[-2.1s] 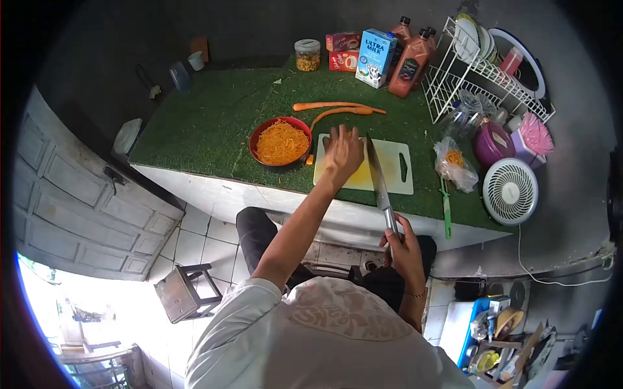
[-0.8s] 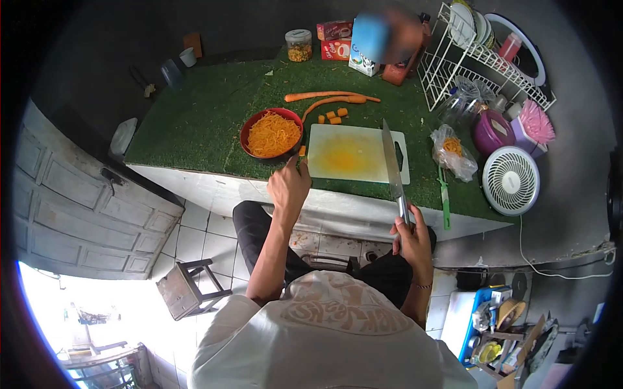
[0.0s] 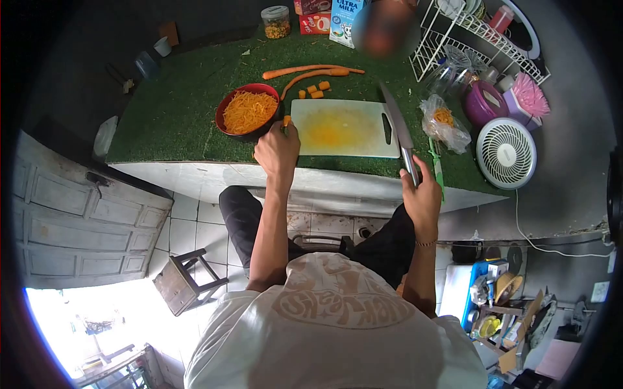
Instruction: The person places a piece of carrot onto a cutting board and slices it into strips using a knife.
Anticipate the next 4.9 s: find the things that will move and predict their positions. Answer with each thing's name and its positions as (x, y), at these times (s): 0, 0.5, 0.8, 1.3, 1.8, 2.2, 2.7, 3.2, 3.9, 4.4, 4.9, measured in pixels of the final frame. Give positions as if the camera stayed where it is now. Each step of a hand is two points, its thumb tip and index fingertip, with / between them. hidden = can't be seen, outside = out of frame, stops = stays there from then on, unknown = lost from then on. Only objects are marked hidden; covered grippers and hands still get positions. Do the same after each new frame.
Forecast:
large steel kitchen knife: (402, 133) (409, 135) (409, 135) (409, 135) (409, 135) (405, 134) (388, 128) (349, 139) (345, 142) (350, 151) (371, 151)
short carrot piece: (287, 121) (309, 128) (310, 128) (311, 128) (312, 130) (319, 130) (335, 132) (333, 136) (332, 134) (333, 131) (336, 135)
left hand: (291, 124)/(283, 126) (311, 132)/(302, 128) (309, 133)/(304, 129) (310, 133)/(304, 129) (312, 136)/(305, 132) (316, 136)/(312, 127) (334, 135)/(335, 126) (334, 135)/(331, 128) (332, 135)/(330, 129) (332, 131)/(330, 123) (338, 139)/(337, 127)
right hand: (403, 171)/(413, 158) (450, 249)/(438, 224) (495, 382)/(487, 384) outside (472, 329)/(472, 287) (401, 163)/(412, 146) (396, 166)/(401, 154) (366, 182)/(372, 163) (361, 185)/(368, 167) (363, 188)/(369, 173) (379, 185)/(386, 167)

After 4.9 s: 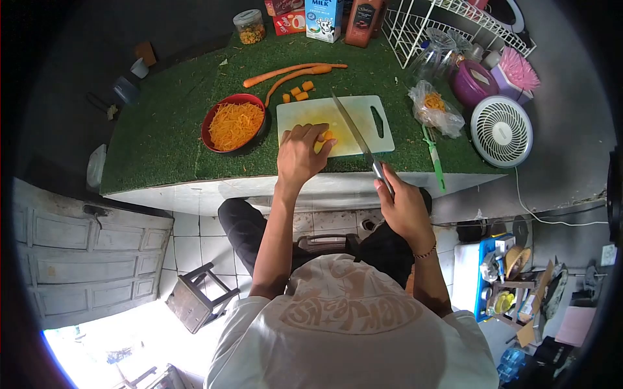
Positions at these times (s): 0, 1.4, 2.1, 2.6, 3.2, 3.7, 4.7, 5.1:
large steel kitchen knife: (365, 148) (406, 179) (364, 140) (358, 134) (360, 135) (358, 141) (358, 139) (365, 142)
short carrot piece: (327, 136) (343, 135) stops
left hand: (329, 140)/(326, 127) (344, 143)/(344, 129) (341, 143)/(343, 134) (338, 142)/(342, 134) stops
right hand: (377, 183)/(382, 163) (418, 234)/(422, 212) (381, 168)/(379, 166) (371, 163)/(374, 163) (377, 161)/(381, 160) (367, 178)/(372, 165) (369, 172)/(374, 162) (381, 170)/(384, 167)

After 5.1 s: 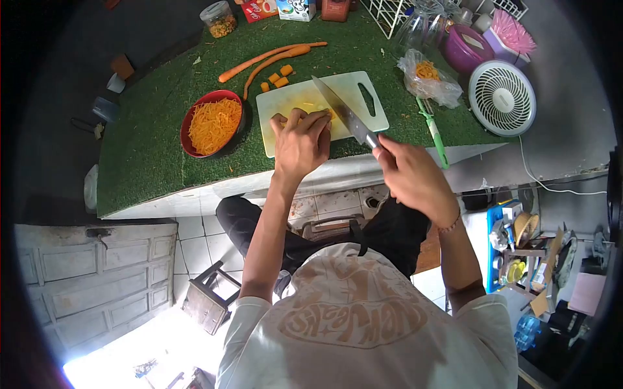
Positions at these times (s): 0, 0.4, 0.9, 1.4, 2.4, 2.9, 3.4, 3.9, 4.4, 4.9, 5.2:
large steel kitchen knife: (354, 124) (346, 116) (344, 130) (345, 117) (342, 125) (348, 117) (338, 119) (346, 131) (338, 118) (340, 129) (347, 122)
right hand: (376, 153)/(379, 149) (364, 145)/(374, 149) (357, 173)/(365, 154) (361, 148)/(369, 142) (354, 161)/(362, 152) (368, 147)/(378, 151) (353, 150)/(363, 149) (366, 167)/(373, 170) (353, 147)/(362, 147) (351, 173)/(362, 161) (368, 150)/(374, 153)

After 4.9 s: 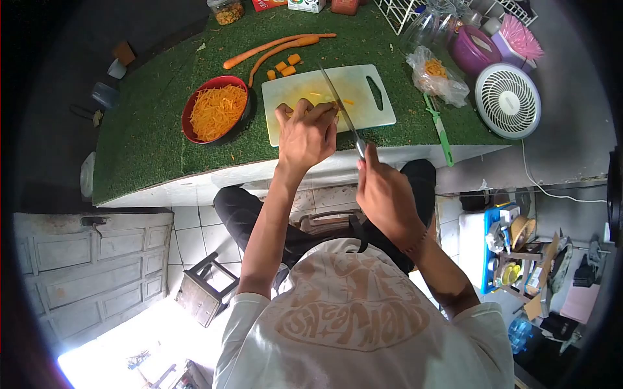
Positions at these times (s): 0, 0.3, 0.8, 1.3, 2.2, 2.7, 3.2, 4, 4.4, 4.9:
large steel kitchen knife: (349, 121) (357, 113) (349, 113) (356, 131) (349, 114) stops
short carrot piece: (336, 109) (337, 110) (337, 110) (337, 109) (337, 109) (336, 110) (331, 104) (331, 105) (323, 109) (320, 109)
left hand: (331, 120)/(335, 112) (330, 122)/(335, 112) (330, 123)/(337, 112) (331, 121)/(336, 111) (330, 122)/(337, 112) (333, 123)/(334, 116) (328, 109)/(327, 101) (336, 113)/(329, 103) (336, 114)/(329, 107) (328, 102)/(320, 97)
right hand: (358, 166)/(369, 154) (377, 143)/(383, 146) (363, 145)/(370, 145) (371, 177)/(380, 169) (367, 144)/(370, 144) (368, 139)/(375, 141) (368, 143)/(374, 146) (368, 144)/(375, 147) stops

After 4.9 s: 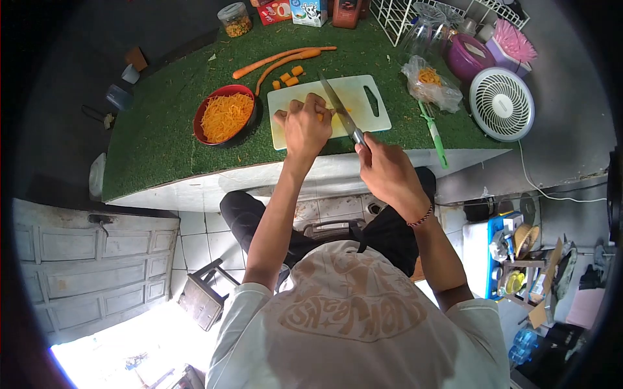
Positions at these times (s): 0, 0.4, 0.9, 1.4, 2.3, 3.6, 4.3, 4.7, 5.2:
short carrot piece: (320, 117) (318, 117) (322, 118) (332, 117) (333, 115) (333, 116) (333, 117) (316, 117) (325, 117)
left hand: (328, 110)/(320, 105) (322, 116)/(321, 108) (327, 117)/(327, 111) (328, 119)/(328, 118) (330, 119)/(329, 116) (331, 117)/(330, 114) (331, 118)/(330, 114) (318, 121)/(316, 108) (325, 122)/(322, 116)
right hand: (359, 149)/(367, 151) (355, 148)/(362, 151) (353, 143)/(359, 147) (357, 140)/(362, 146) (354, 139)/(362, 144) (352, 139)/(360, 141) (372, 152)/(376, 158) (365, 144)/(370, 149) (363, 147)/(368, 151)

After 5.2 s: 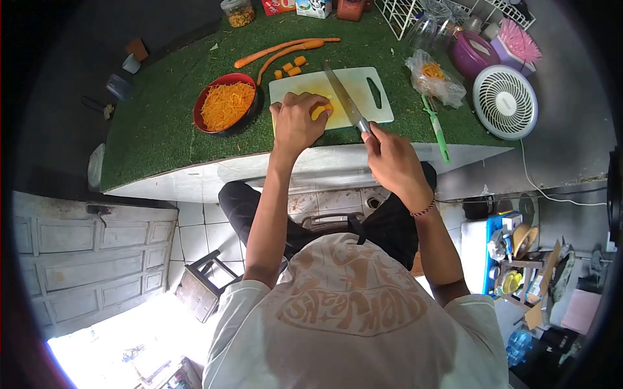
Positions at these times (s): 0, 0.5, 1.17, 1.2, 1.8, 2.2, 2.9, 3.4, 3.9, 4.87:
large steel kitchen knife: (351, 109) (344, 110) (337, 96) (337, 95) (339, 107) (338, 95) (336, 105) (336, 98) (335, 102) (332, 105)
right hand: (365, 138)/(370, 142) (359, 136)/(366, 140) (347, 119)/(354, 122) (347, 117)/(354, 121) (347, 135)/(357, 136) (348, 114)/(353, 123) (340, 135)/(350, 136) (347, 125)/(354, 130) (342, 128)/(351, 130) (338, 129)/(348, 130)

